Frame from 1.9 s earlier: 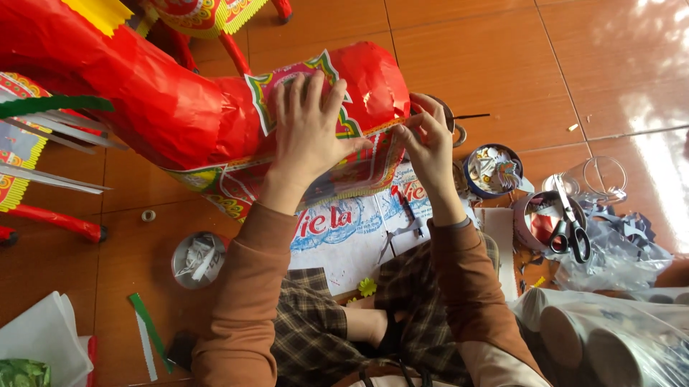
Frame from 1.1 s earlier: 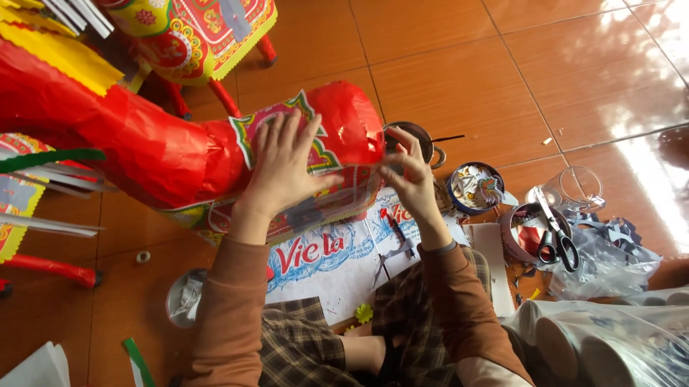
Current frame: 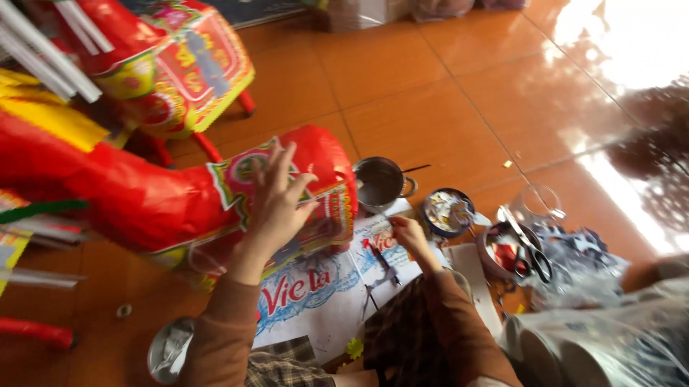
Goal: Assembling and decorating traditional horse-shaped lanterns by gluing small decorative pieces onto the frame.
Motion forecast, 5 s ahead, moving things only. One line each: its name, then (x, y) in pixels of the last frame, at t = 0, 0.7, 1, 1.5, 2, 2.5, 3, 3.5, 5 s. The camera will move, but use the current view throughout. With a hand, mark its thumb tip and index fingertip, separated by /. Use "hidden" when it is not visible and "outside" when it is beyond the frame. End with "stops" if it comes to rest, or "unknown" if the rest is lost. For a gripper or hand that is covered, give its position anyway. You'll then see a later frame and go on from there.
red paper horse lantern: (210, 204) (198, 211) (196, 211) (197, 209) (198, 209) (201, 209) (203, 207) (204, 204) (208, 205)
thin dark glue brush: (385, 217) (379, 185) (362, 172) (382, 177) (394, 196) (401, 201) (408, 206) stops
left hand: (315, 202)/(315, 181) (314, 204)/(315, 197) (317, 205)/(315, 199) (322, 206)/(311, 192) (322, 204)/(309, 186) (320, 213)/(291, 158) (322, 210)/(289, 155) (315, 199)/(290, 158) (330, 197)/(292, 158)
right hand: (392, 226)/(387, 217) (407, 204)/(402, 196) (398, 177)/(392, 169) (399, 176)/(391, 172) (416, 201)/(409, 199) (379, 193)/(377, 185) (345, 195)/(350, 190) (341, 187)/(348, 191) (343, 186)/(348, 183)

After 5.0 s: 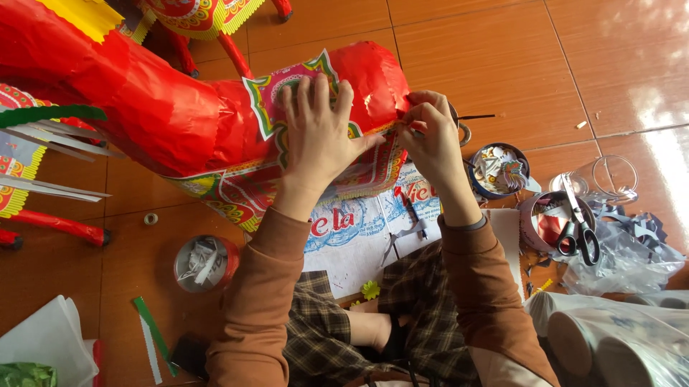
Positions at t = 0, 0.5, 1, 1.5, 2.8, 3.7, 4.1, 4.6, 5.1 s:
red paper horse lantern: (239, 127) (241, 126) (240, 126) (236, 132) (267, 121) (239, 128) (229, 129) stops
left hand: (381, 137)/(344, 82) (379, 130)/(343, 85) (372, 128)/(345, 81) (389, 110)/(340, 56) (286, 218)/(270, 207) (286, 228)/(286, 224) (285, 230)/(281, 237) (282, 229)/(258, 207) (278, 227)/(270, 210)
right hand: (400, 127)/(406, 123) (400, 125)/(404, 122) (395, 122)/(415, 109) (406, 115)/(413, 112) (394, 194)/(410, 166) (404, 145)/(399, 150) (398, 123)/(395, 115) (397, 120)/(389, 113) (394, 122)/(392, 120)

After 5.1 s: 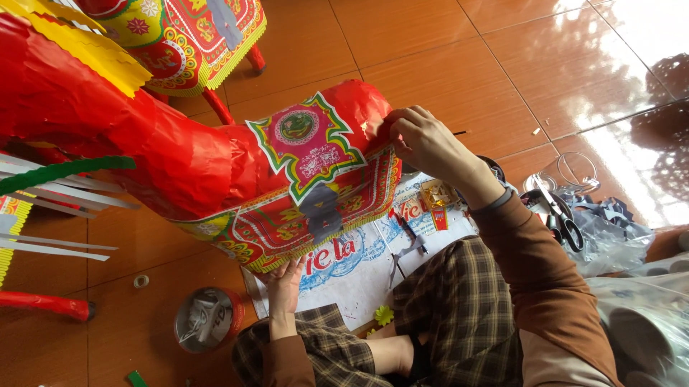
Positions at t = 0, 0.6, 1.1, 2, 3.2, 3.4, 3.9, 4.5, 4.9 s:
red paper horse lantern: (242, 172) (236, 170) (238, 166) (242, 168) (249, 162) (251, 163) (258, 169) (257, 156) (259, 154)
left hand: (292, 258)/(282, 242) (291, 260)/(286, 249) (291, 256)/(288, 246) (293, 258)/(294, 252) (378, 153)/(340, 103) (377, 151)/(340, 104) (344, 153)/(310, 83) (285, 266)/(260, 258) (283, 263)/(265, 254)
right hand: (394, 141)/(392, 139) (388, 138)/(385, 117) (366, 167)/(363, 157) (359, 157)/(371, 149) (388, 141)/(407, 95) (385, 140)/(412, 91) (426, 118)/(433, 102) (364, 207)/(377, 187) (352, 211)/(355, 196)

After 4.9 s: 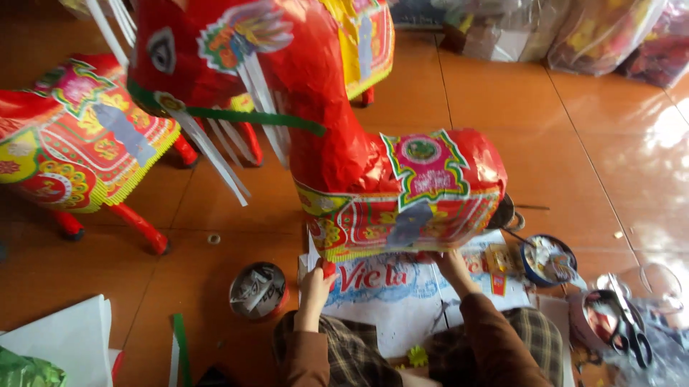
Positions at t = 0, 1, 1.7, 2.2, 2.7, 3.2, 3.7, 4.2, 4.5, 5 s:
red paper horse lantern: (361, 172) (391, 166) (386, 169) (416, 166) (406, 161) (416, 155) (397, 157) stops
left hand: (339, 275)/(324, 261) (350, 292)/(354, 279) (349, 245)/(348, 238) (352, 255)/(343, 249) (348, 253)/(337, 239) (346, 254)/(337, 242) (331, 223)/(299, 203) (311, 303)/(304, 296) outside outside
right hand: (421, 250)/(428, 237) (349, 283)/(351, 279) (394, 306)/(392, 300) (430, 241)/(435, 244) (404, 256)/(420, 248) (418, 264)/(419, 257) (438, 248)/(437, 237) (406, 299)/(404, 293) (398, 305)/(396, 293) (398, 302)/(397, 293)

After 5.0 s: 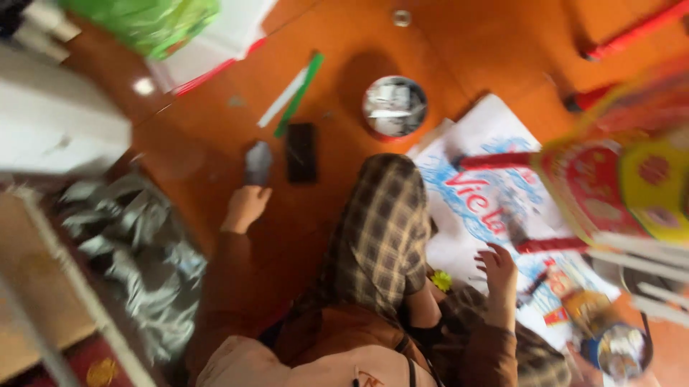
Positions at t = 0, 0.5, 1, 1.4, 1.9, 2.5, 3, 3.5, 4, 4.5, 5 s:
red paper horse lantern: (619, 177) outside outside outside outside outside outside stops
grey paper offcut: (502, 290) (502, 290) (502, 290) (502, 290) (502, 290) (502, 290) (502, 290) (502, 290) (502, 290) (522, 289) (529, 293)
black pen-shaped tool: (532, 288) (532, 288) (532, 288) (532, 288) (532, 288) (532, 288) (532, 288) (532, 288) (532, 288) (528, 282) (536, 304)
left hand: (271, 188)/(263, 199) (469, 177)/(478, 163) (479, 178)/(484, 156) (519, 157)/(532, 126) (493, 189)/(479, 185) (505, 181)/(486, 186) (497, 190)/(479, 191) (476, 205)/(474, 200) (461, 249)/(463, 241) (453, 243)/(454, 235) (457, 247)/(460, 238)
right hand: (483, 250)/(488, 243) (507, 226)/(497, 210) (556, 230)/(565, 220) (599, 218)/(604, 214) outside outside (567, 203)/(600, 194) (521, 294)/(535, 286) (434, 264)/(436, 262) (522, 302)/(522, 301) (560, 325)/(560, 322)

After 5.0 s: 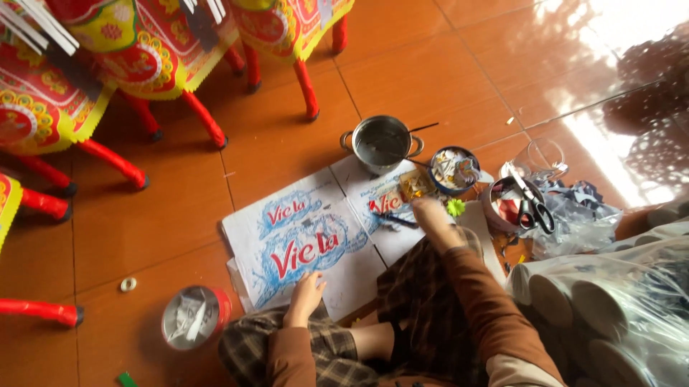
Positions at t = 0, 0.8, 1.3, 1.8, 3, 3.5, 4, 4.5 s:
left hand: (327, 284)/(323, 277) (329, 284)/(303, 261) (321, 281)/(303, 263) (304, 273)/(303, 264) (306, 262)/(304, 265) (327, 290)/(297, 262) (329, 295)/(297, 265) (324, 288)/(298, 261)
right hand: (418, 208)/(416, 207) (397, 227)/(397, 223) (404, 220)/(393, 212) (387, 222)/(380, 207) (491, 232)/(487, 231) (344, 285)/(337, 253) (361, 278)/(340, 256) (355, 303)/(342, 276)

